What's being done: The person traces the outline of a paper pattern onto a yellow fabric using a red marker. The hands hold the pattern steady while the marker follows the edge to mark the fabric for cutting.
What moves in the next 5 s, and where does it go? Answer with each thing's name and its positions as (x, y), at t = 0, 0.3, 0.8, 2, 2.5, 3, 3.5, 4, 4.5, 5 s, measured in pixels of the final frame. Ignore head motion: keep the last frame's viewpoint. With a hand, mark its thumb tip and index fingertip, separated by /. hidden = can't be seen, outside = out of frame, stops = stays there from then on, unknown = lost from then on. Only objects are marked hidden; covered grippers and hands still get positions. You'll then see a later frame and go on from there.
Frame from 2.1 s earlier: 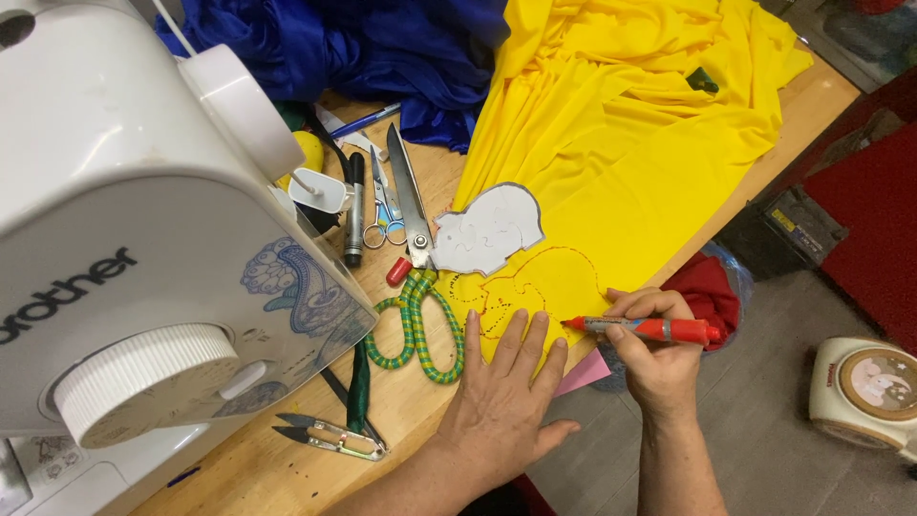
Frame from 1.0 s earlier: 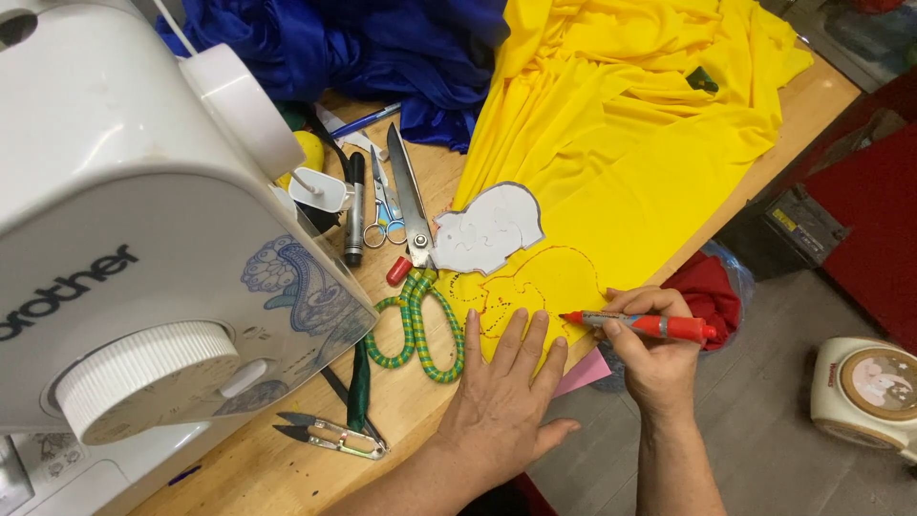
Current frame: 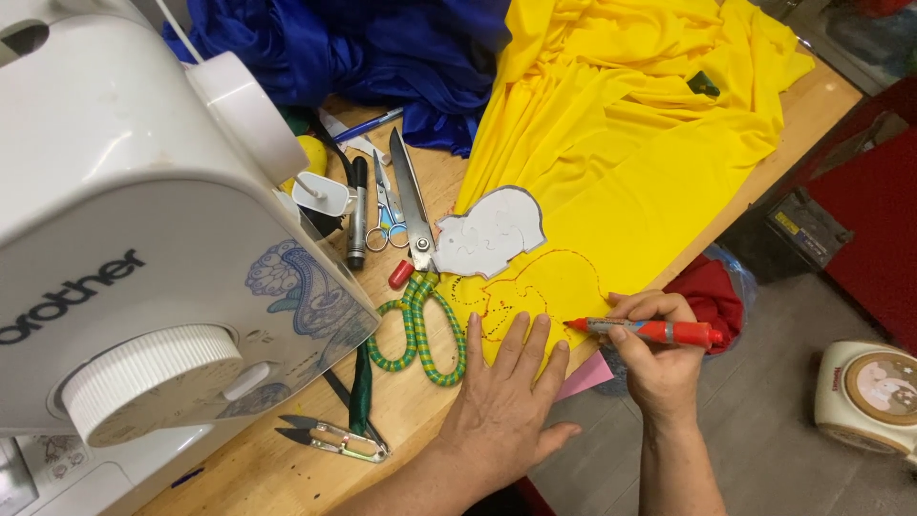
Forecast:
left hand: (577, 429)/(566, 345) (578, 429)/(565, 344) (579, 430)/(566, 345) (579, 428)/(566, 345) (579, 430)/(567, 345) (578, 430)/(567, 345) (578, 430)/(570, 345) (576, 438)/(582, 354) stops

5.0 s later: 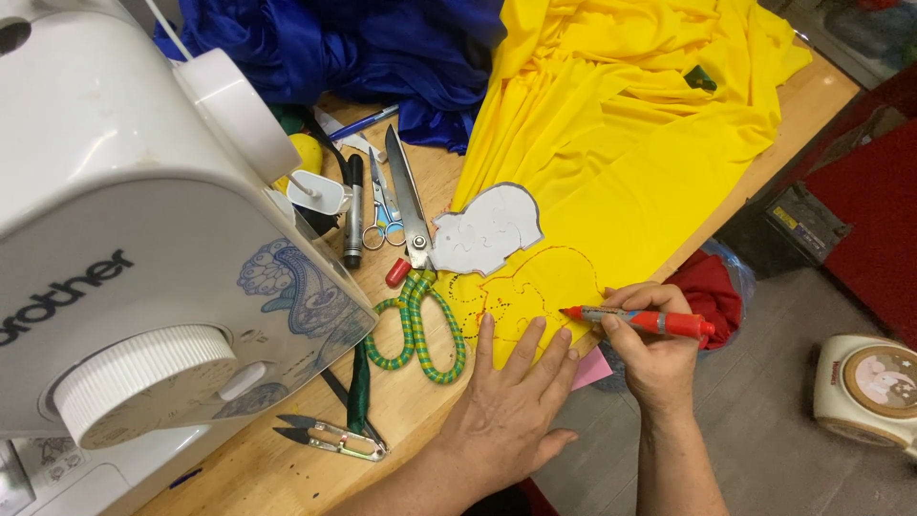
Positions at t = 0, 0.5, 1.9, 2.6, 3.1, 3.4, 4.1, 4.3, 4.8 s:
red marker: (639, 320) (636, 318) (648, 313) (652, 312) stops
right hand: (606, 314)/(623, 303) (604, 312)/(622, 303) (615, 303)/(634, 295) (620, 303)/(637, 294) (626, 301)/(646, 297) stops

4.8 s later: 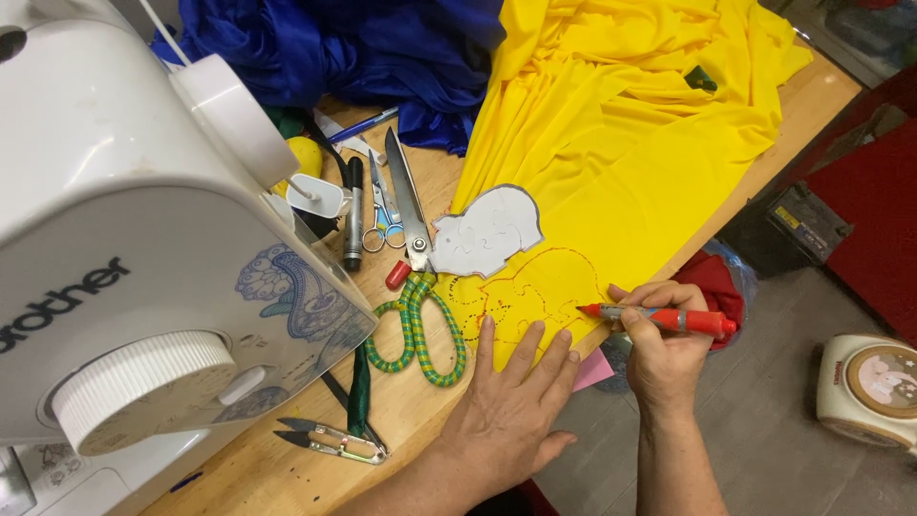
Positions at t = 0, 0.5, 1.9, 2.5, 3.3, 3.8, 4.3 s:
red marker: (658, 318) (665, 317) (663, 314) (663, 310) (672, 289) stops
left hand: (573, 440)/(579, 356) (573, 441)/(579, 356) (574, 439)/(578, 354) (573, 439)/(579, 354) (603, 442)/(613, 352) stops
right hand: (628, 306)/(644, 302) (637, 301)/(654, 301) (634, 300)/(650, 298) (634, 297)/(652, 293) (637, 285)/(655, 279) stops

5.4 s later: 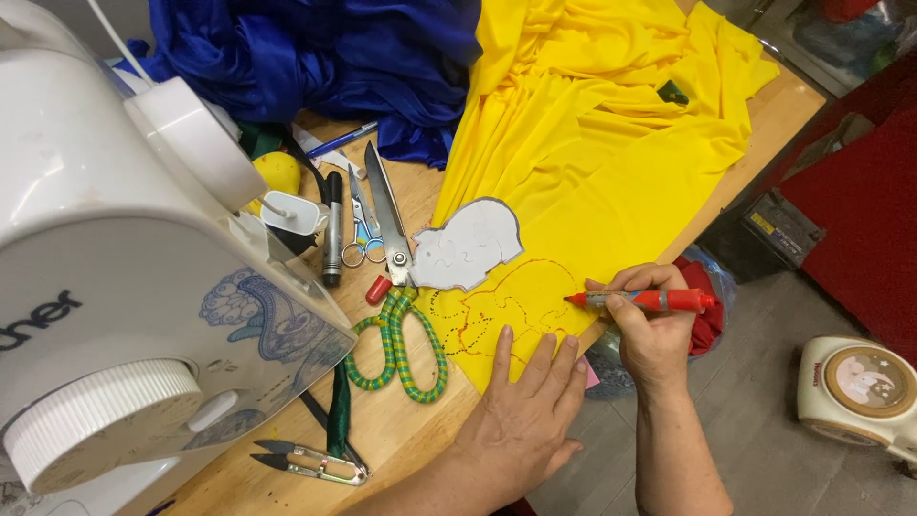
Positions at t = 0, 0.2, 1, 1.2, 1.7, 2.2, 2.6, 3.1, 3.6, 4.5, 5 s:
red marker: (642, 300) (643, 299) (651, 303) (653, 304) (658, 306) (657, 309) (661, 308) (663, 311) stops
right hand: (610, 292)/(626, 288) (613, 292)/(629, 287) (624, 294)/(637, 291) (626, 291)/(639, 290) (631, 293)/(644, 292) (628, 297)/(643, 296) (633, 299)/(648, 297) (634, 304)/(649, 302) (638, 306)/(649, 303) stops

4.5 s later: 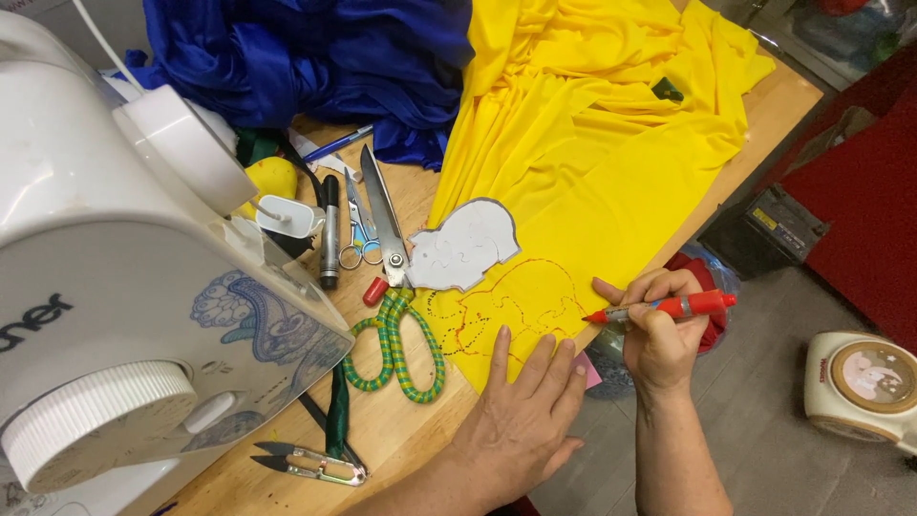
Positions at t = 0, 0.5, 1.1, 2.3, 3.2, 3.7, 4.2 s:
red marker: (661, 308) (661, 311) (658, 311) (608, 260) (456, 271) (526, 231) (572, 242)
left hand: (579, 446)/(582, 369) (578, 444)/(582, 369) (578, 446)/(581, 371) (572, 442)/(577, 364) (477, 442)/(464, 377) (534, 377)/(525, 314) (539, 355)/(513, 286)
right hand: (634, 305)/(644, 301) (636, 308)/(644, 304) (631, 306)/(641, 303) (580, 251)/(595, 245) (431, 267)/(442, 266) (502, 226)/(518, 226) (549, 232)/(559, 229)

